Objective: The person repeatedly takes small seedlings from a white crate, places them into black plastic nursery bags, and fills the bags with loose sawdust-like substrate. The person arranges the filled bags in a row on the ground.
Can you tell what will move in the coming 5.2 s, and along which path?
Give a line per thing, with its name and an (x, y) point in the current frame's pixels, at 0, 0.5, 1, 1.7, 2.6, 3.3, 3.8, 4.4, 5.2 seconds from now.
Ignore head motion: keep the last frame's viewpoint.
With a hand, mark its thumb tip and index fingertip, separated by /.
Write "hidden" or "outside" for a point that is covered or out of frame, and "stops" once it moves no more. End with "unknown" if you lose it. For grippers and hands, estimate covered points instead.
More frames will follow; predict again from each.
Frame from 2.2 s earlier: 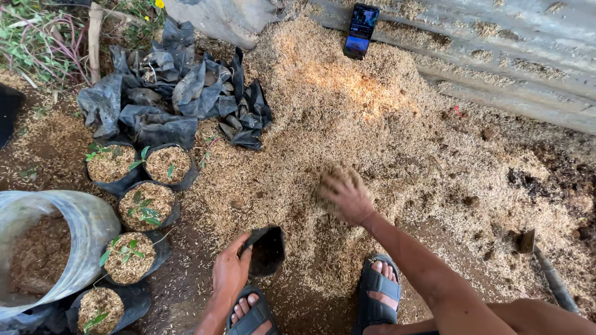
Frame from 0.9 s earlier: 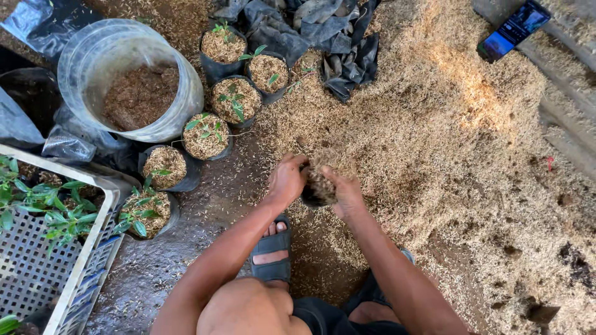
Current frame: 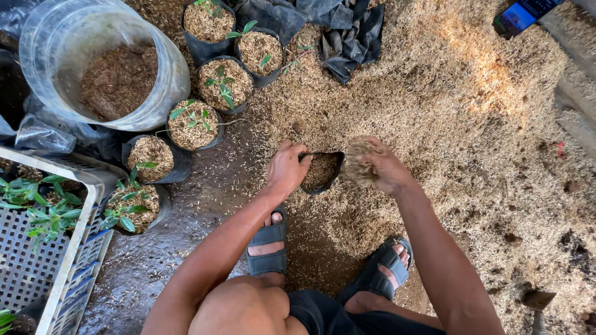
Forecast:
black plastic nursery bag: (319, 172) (321, 169) (316, 177) (314, 171) (317, 171) (319, 169) (313, 166) (310, 170) (304, 170)
left hand: (307, 159)/(306, 154) (303, 160)/(301, 158) (302, 157)/(301, 154) (288, 163)/(292, 155) (300, 160)/(299, 162) (299, 168)/(289, 151) (300, 175)/(282, 155) (294, 175)/(282, 153) (293, 176)/(281, 155)
right hand: (355, 160)/(355, 142) (355, 173)/(357, 153) (330, 173)/(322, 169) (335, 183)/(338, 150) (315, 180)/(311, 172) (341, 167)/(343, 162) (326, 161)/(330, 144) (349, 157)/(356, 160) (315, 171)/(318, 162)

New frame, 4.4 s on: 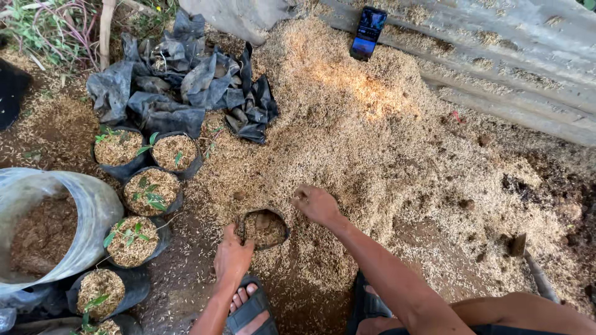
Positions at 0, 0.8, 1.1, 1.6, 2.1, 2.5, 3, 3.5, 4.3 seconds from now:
black plastic nursery bag: (264, 229) (258, 231) (266, 227) (263, 227) (263, 225) (265, 223) (264, 221) (270, 216) (260, 226)
left hand: (250, 240)/(232, 225) (249, 242)/(231, 227) (248, 238)/(231, 221) (245, 231)/(236, 220) (246, 229)/(239, 226) (254, 227)/(242, 222) (151, 297)/(145, 289) outside outside
right hand: (293, 202)/(301, 201) (266, 228)/(266, 219) (284, 218)/(291, 211) (263, 217)/(267, 195) (271, 220)/(268, 210) (276, 225)/(268, 220) (274, 206)/(274, 200) (282, 202)/(283, 197) (266, 212)/(264, 203)

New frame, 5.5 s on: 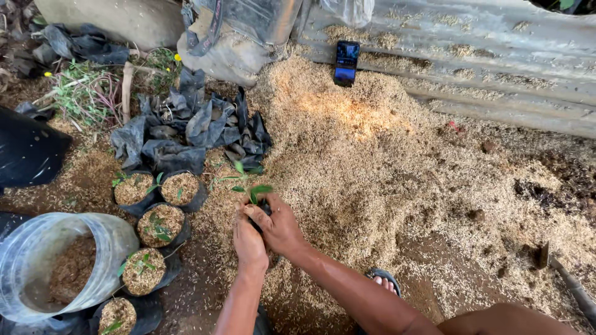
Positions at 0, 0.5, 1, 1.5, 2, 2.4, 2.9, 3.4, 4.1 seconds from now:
green seedling with root ball: (252, 193) (238, 201) (239, 197) (252, 194) (256, 189) (277, 183) (299, 172) (301, 185) (304, 192)
small black plastic seedling sleeve: (261, 211) (254, 204) (260, 199) (266, 203) (262, 201) (273, 197) (287, 181) (289, 192) (267, 173)
left hand: (241, 205)/(256, 190) (238, 204)/(245, 184) (236, 203)/(250, 185) (255, 201)/(262, 185) (244, 196)/(258, 186) (242, 191)/(253, 181) (281, 193)/(280, 192) (283, 200)/(278, 202) (255, 182)/(252, 184)
right hand: (249, 206)/(253, 200) (238, 217)/(251, 196) (246, 214)/(260, 185) (261, 200)/(270, 193) (249, 212)/(264, 189) (278, 181)/(278, 183) (305, 170)/(288, 170) (303, 182)/(286, 187) (316, 184)/(298, 182)

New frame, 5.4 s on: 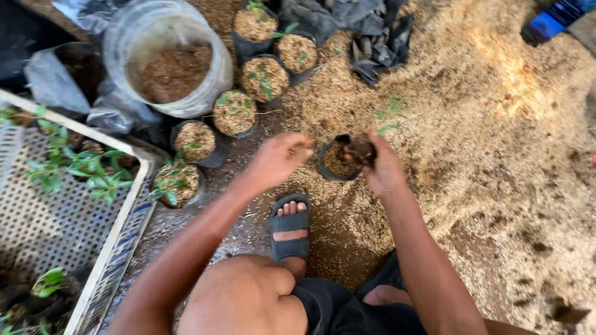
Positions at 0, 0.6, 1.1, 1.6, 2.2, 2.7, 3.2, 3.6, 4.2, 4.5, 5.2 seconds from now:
green seedling with root ball: (367, 142) (344, 164) (352, 154) (346, 159) (350, 146) (345, 152) (348, 155) (347, 165) (345, 152) (345, 152) (358, 170)
left hand: (308, 149)/(308, 140) (336, 161)/(337, 146) (331, 161)/(341, 151) (343, 191)/(342, 179) (344, 168)/(354, 160) (328, 162)/(311, 146) (339, 166)/(341, 140) (334, 172)/(339, 158) (325, 154)/(318, 151) (330, 142)/(324, 147) (354, 177)/(353, 164)
right hand: (373, 132)/(363, 134) (343, 174)/(349, 149) (355, 163)/(350, 163) (372, 157)/(385, 121) (379, 142)/(374, 141) (388, 177)/(418, 160) (390, 163)/(382, 164) (363, 144)/(354, 137) (376, 161)/(374, 166) (364, 198)/(363, 178) (353, 145)/(343, 135)

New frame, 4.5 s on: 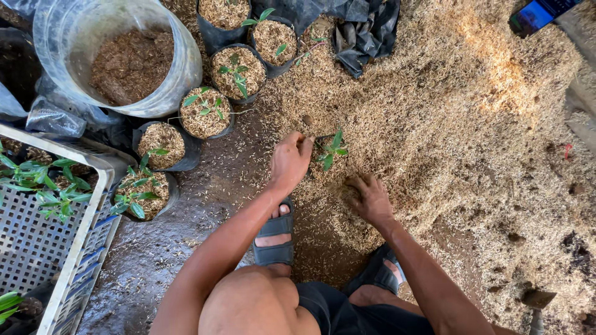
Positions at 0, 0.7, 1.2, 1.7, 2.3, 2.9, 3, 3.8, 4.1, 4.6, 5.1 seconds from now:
green seedling with root ball: (331, 151) (342, 170) (341, 166) (331, 165) (324, 163) (322, 156) (324, 162) (325, 161) (326, 162) (326, 157) (324, 163)
left hand: (311, 141)/(306, 145) (337, 179)/(336, 164) (312, 163)/(310, 156) (305, 161)/(298, 162) (310, 170)/(318, 156) (303, 159)/(294, 162) (303, 157)/(294, 157) (306, 150)/(298, 140) (320, 172)/(296, 149) (314, 162)/(299, 137) (307, 149)/(298, 147)
right hand: (348, 197)/(347, 175) (336, 146)/(326, 133) (334, 150)/(329, 137) (347, 154)/(348, 155) (343, 162)/(337, 160) (337, 151)/(345, 161) (337, 149)/(341, 150) (342, 155)/(334, 147) (328, 175)/(336, 154) (334, 164)/(338, 147) (340, 159)/(341, 167)

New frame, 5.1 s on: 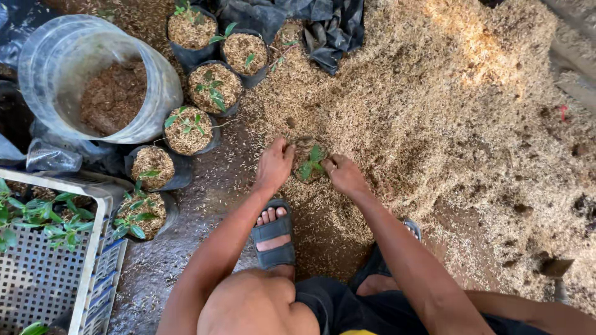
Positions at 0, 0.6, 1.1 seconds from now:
left hand: (293, 150)/(285, 149) (307, 146)/(301, 141) (298, 148)/(290, 143)
right hand: (327, 155)/(331, 163) (321, 157)/(321, 147) (322, 159)/(330, 152)

